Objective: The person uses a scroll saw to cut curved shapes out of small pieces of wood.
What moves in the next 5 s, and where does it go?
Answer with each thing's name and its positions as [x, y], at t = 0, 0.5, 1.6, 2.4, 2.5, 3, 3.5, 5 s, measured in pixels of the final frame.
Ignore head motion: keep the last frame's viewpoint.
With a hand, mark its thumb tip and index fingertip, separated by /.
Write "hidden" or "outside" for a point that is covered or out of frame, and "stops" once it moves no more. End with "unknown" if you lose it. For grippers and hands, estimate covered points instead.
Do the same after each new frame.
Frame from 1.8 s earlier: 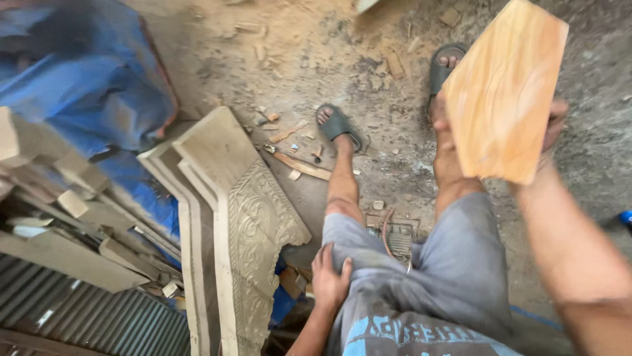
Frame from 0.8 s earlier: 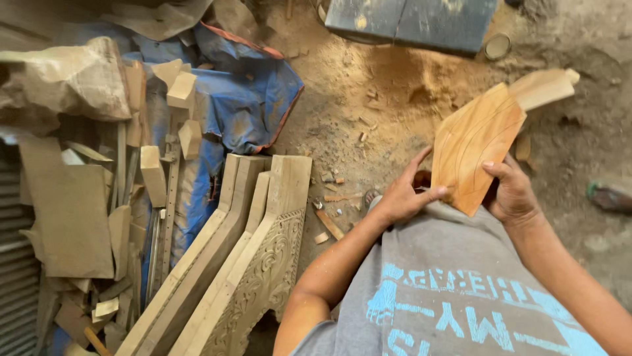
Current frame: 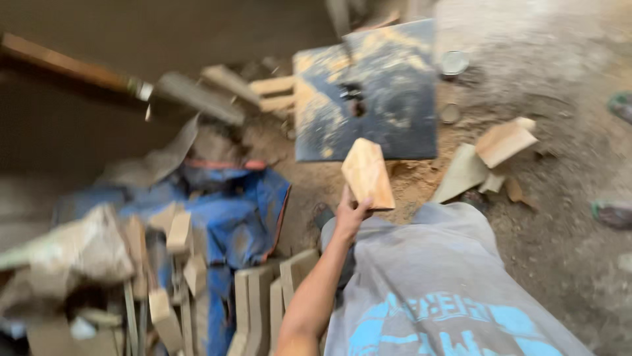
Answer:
light orange wooden block: [367, 175] [367, 134] [360, 117] stops
left hand: [368, 201]/[349, 183] [379, 172]/[349, 147] [376, 151]/[342, 127] [376, 146]/[347, 129] stops
right hand: [516, 100]/[565, 48] [388, 172]/[388, 128] [382, 148]/[373, 108] [378, 143]/[369, 102] stops

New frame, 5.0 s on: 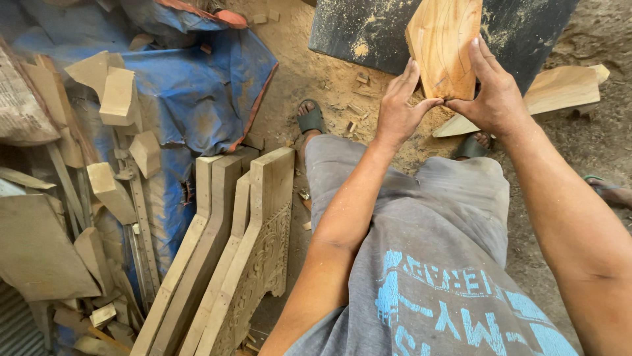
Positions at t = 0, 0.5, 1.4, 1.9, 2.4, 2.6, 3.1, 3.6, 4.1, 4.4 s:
light orange wooden block: [444, 45] [446, 43] [450, 39] [453, 35] [457, 34] [455, 31] [460, 32] [462, 26] stops
left hand: [441, 104]/[415, 60] [441, 103]/[416, 58] [440, 100]/[418, 53] [442, 97]/[420, 50] [443, 95]/[424, 45] [442, 95]/[422, 46] [444, 92]/[426, 42] [442, 88]/[426, 35] [438, 85]/[425, 34] [439, 82]/[427, 30]
right hand: [447, 106]/[476, 38] [446, 105]/[475, 42] [447, 101]/[478, 41] [448, 100]/[481, 39] [451, 97]/[482, 45] [456, 98]/[481, 47] [459, 95]/[480, 56] [453, 90]/[500, 40] [449, 93]/[476, 43] [449, 89]/[479, 39]

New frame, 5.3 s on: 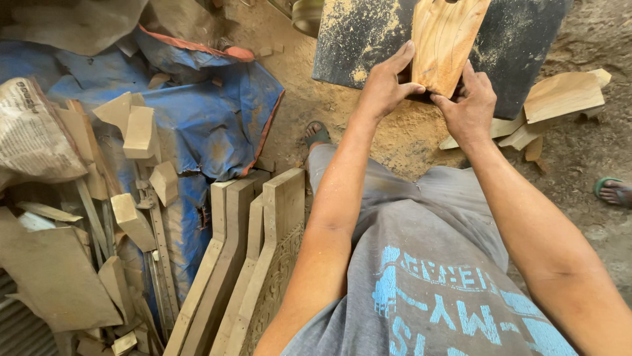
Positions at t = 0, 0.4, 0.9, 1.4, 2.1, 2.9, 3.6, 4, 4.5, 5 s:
light orange wooden block: [445, 44] [449, 41] [432, 35] [433, 40] [435, 39] [433, 36] [439, 38] [440, 35] [443, 33] [442, 27]
left hand: [425, 92]/[414, 41] [428, 93]/[411, 60] [438, 104]/[404, 93] [436, 102]/[404, 90] [434, 99]/[403, 88] [432, 97]/[400, 86] [431, 96]/[401, 84] [429, 96]/[400, 83] [429, 93]/[401, 80] [428, 91]/[407, 81]
right hand: [433, 98]/[458, 54] [433, 94]/[476, 45] [472, 15]/outside [459, 11]/outside [461, 8]/outside [461, 9]/outside [467, 7]/outside [466, 6]/outside [473, 6]/outside [475, 1]/outside

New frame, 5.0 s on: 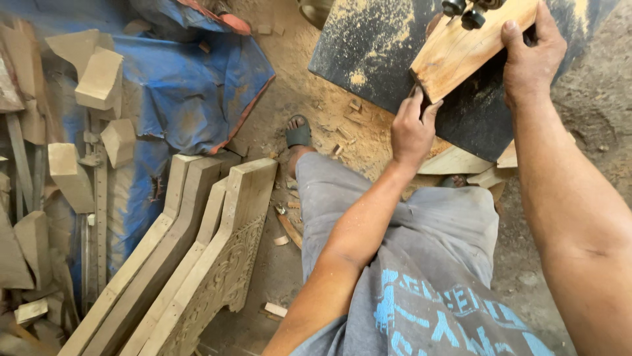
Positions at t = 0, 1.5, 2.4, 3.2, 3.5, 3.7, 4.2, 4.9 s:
light orange wooden block: [470, 44] [484, 30] [487, 30] [487, 32] [488, 30] [487, 29] [494, 26] [498, 24]
left hand: [440, 104]/[422, 89] [443, 95]/[428, 79] [443, 90]/[428, 73] [443, 91]/[427, 74] [442, 90]/[431, 83] [441, 88]/[430, 81] [441, 86]/[432, 78] [443, 83]/[434, 74]
right hand: [507, 27]/outside [515, 22]/outside [518, 22]/outside [517, 22]/outside [518, 18]/outside [518, 21]/outside [523, 20]/outside [527, 20]/outside

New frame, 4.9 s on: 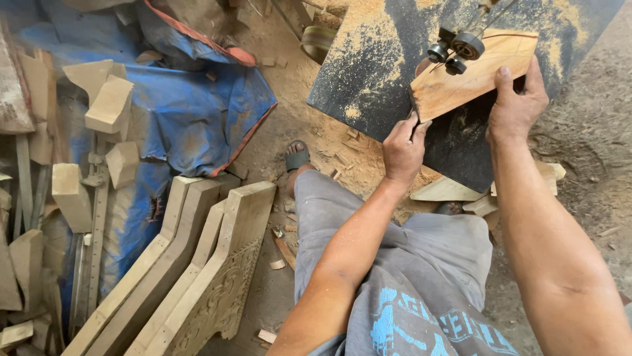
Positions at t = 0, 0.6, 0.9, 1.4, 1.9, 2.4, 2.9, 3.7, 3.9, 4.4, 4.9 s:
light orange wooden block: [474, 71] [473, 71] [477, 72] [478, 69] [480, 70] [481, 72] [481, 68] [483, 71] [484, 72] [487, 73] [495, 102]
left hand: [428, 122]/[420, 114] [428, 122]/[419, 114] [430, 121]/[420, 113] [430, 120]/[422, 111] [429, 119]/[420, 117] [427, 118]/[420, 114] [428, 115]/[420, 111] [429, 113]/[422, 109] [429, 113]/[423, 110] [431, 112]/[423, 107] [440, 139]/[435, 133]
right hand: [500, 68]/[521, 45] [501, 70]/[523, 47] [504, 69]/[526, 48] [504, 68]/[528, 47] [508, 71]/[530, 50] [507, 74]/[528, 52] [506, 73]/[532, 53] [511, 72]/[537, 56] [511, 73]/[540, 56] [516, 75]/[546, 62] [524, 104]/[541, 86]

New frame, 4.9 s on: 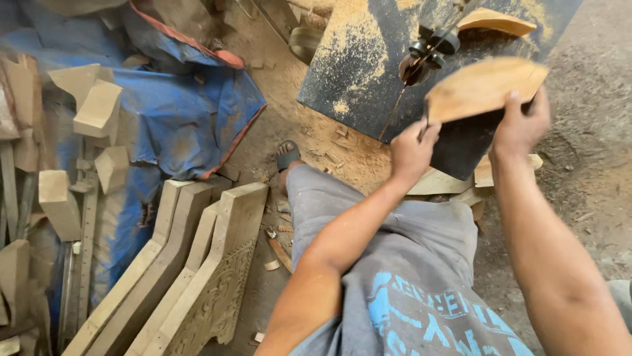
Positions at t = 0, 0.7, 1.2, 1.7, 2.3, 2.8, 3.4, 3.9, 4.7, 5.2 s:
light orange wooden block: [486, 88] [481, 126] [481, 126] [481, 126] [447, 200] [422, 170] [428, 126] [431, 136] [431, 121] [435, 113]
thin curved wood offcut: [497, 22] [571, 138] [287, 140] [239, 56] stops
left hand: [435, 125]/[430, 121] [379, 203]/[371, 187] [276, 161]/[277, 165] [442, 170]/[422, 126] [400, 211]/[406, 178] [397, 171]/[380, 141] [383, 100]/[378, 84] [393, 103]/[397, 92] [404, 91]/[400, 78] [407, 82]/[405, 70]
right hand: [513, 91]/[528, 74] [549, 186]/[552, 187] [414, 246]/[420, 229] [436, 253]/[440, 250] [466, 197]/[492, 171] [427, 177]/[437, 152] [525, 165]/[522, 153] [436, 172]/[459, 142] [420, 165]/[475, 123] [425, 157]/[477, 115]

